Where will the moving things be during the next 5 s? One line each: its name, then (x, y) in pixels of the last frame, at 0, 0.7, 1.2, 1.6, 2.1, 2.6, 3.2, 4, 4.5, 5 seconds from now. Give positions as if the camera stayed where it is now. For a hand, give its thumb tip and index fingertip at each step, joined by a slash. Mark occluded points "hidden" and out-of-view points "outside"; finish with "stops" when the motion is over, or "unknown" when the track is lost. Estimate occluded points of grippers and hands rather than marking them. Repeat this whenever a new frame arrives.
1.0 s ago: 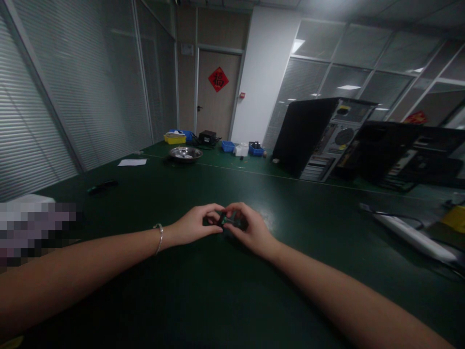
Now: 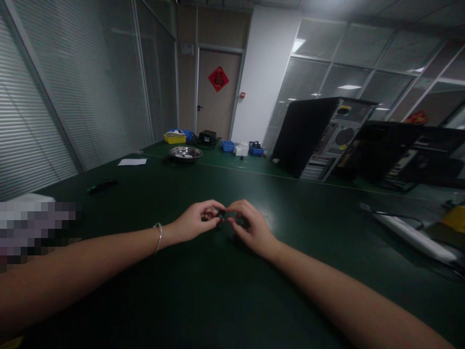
right hand: (233, 221)/(225, 213) (229, 222)/(228, 218) (231, 215)/(230, 221) (231, 215)/(231, 221) (231, 216)/(232, 223) (231, 217)/(231, 224) (230, 217)/(230, 225) (229, 219)/(231, 227) (232, 217)/(227, 212) (230, 221)/(225, 221)

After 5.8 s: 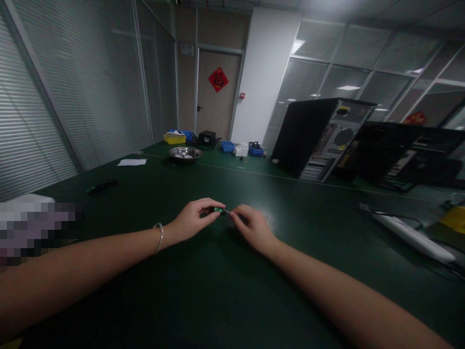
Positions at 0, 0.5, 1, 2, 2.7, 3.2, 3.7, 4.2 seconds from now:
small green circuit board: (218, 209) (218, 214) (219, 214) hidden hidden (228, 214) (225, 218) (222, 220)
small black plastic casing: (220, 211) (219, 215) (221, 216) hidden (219, 228) (218, 213) (219, 218) (219, 220)
left hand: (219, 214)/(227, 208) (220, 219)/(228, 212) (220, 220)/(227, 213) (223, 227)/(231, 232) (227, 243)/(219, 228) (219, 224)/(225, 209) (222, 230)/(226, 214) (222, 231)/(229, 215)
right hand: (232, 216)/(229, 219) (231, 219)/(229, 222) (230, 219)/(228, 223) (231, 216)/(229, 222) (231, 233)/(228, 224) (230, 221)/(228, 214) (228, 226)/(226, 217) (226, 227)/(225, 218)

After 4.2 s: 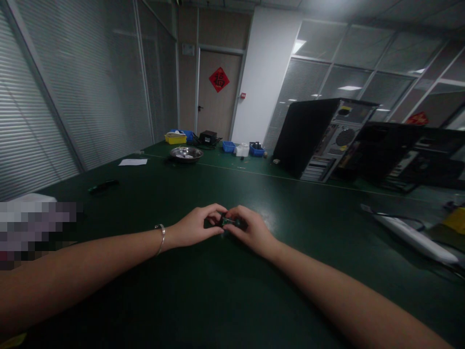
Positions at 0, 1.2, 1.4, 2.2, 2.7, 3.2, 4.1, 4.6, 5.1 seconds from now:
left hand: (223, 232)/(231, 216) (220, 218)/(229, 211) (219, 218)/(229, 210) (223, 223)/(228, 217) stops
right hand: (227, 228)/(227, 219) (232, 218)/(231, 224) (231, 219)/(231, 222) (229, 227)/(228, 225) (231, 218)/(232, 227) (231, 218)/(231, 225) (231, 219)/(230, 225) stops

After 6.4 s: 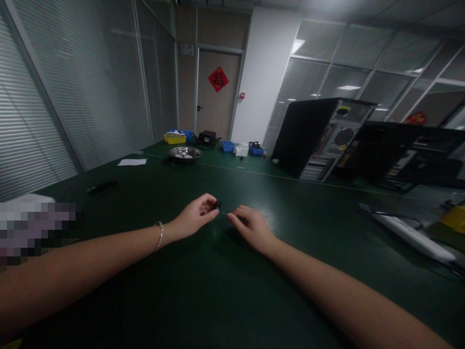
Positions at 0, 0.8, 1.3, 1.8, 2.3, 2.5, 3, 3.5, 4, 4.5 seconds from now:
small green circuit board: hidden (221, 212) (219, 214) hidden hidden hidden (222, 232) stops
small black-handled screwdriver: (237, 217) (238, 217) (237, 218) (238, 217) (238, 216) (239, 216) (237, 218) (233, 220) (232, 223) (233, 226)
small black plastic casing: (218, 205) (220, 211) (221, 214) (224, 216) (220, 220) (220, 224) (218, 235) (214, 228) (216, 217) (218, 213)
left hand: (221, 213)/(220, 207) (219, 212)/(226, 208) (220, 218)/(228, 211) (221, 219)/(228, 212) (221, 218)/(225, 211) (224, 222)/(226, 220) (224, 224)/(228, 224) (223, 247)/(218, 226) (219, 228)/(222, 215) (219, 225)/(223, 210)
right hand: (230, 216)/(230, 224) (230, 216)/(229, 222) (229, 217)/(229, 224) (230, 217)/(227, 224) (231, 214)/(230, 222) (231, 214)/(232, 223) (230, 217)/(229, 223) (227, 232)/(232, 224) (228, 231)/(230, 223) (228, 228)/(231, 223)

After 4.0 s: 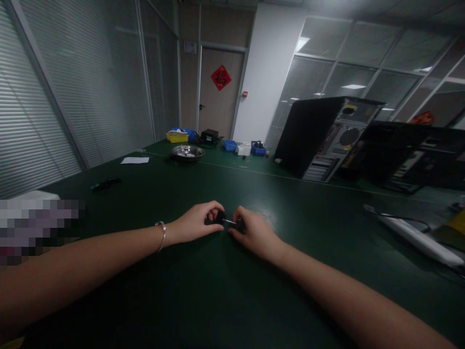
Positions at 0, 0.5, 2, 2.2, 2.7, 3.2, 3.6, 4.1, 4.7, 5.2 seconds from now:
small green circuit board: (227, 233) (227, 233) (229, 219) (229, 219) (227, 219) (226, 218) (225, 218) (226, 219) hidden hidden
small black-handled screwdriver: (236, 224) (237, 227) (240, 226) (242, 225) (243, 224) stops
small black plastic casing: (220, 217) (222, 214) (226, 220) (227, 220) (229, 220) (228, 217) (227, 218) (227, 219) (226, 220) (224, 213)
left hand: (224, 229)/(226, 215) (224, 225)/(227, 211) (226, 234)/(233, 216) (227, 232)/(235, 213) (228, 237)/(238, 218) (223, 225)/(233, 213) (224, 224)/(232, 214) (225, 226)/(231, 214) (226, 221)/(230, 216) (224, 213)/(229, 209)
right hand: (233, 232)/(235, 224) (233, 229)/(236, 224) (231, 229)/(235, 222) (233, 226)/(235, 224) (231, 226)/(235, 222) (234, 216)/(235, 219) (234, 217)/(235, 221) (233, 219)/(233, 222) stops

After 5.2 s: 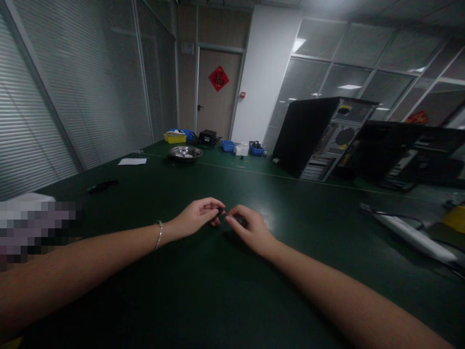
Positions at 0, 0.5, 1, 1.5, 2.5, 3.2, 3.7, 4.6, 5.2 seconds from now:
right hand: (228, 219)/(227, 220) (235, 212)/(233, 212) (231, 214)/(229, 220) (230, 217)/(229, 222) stops

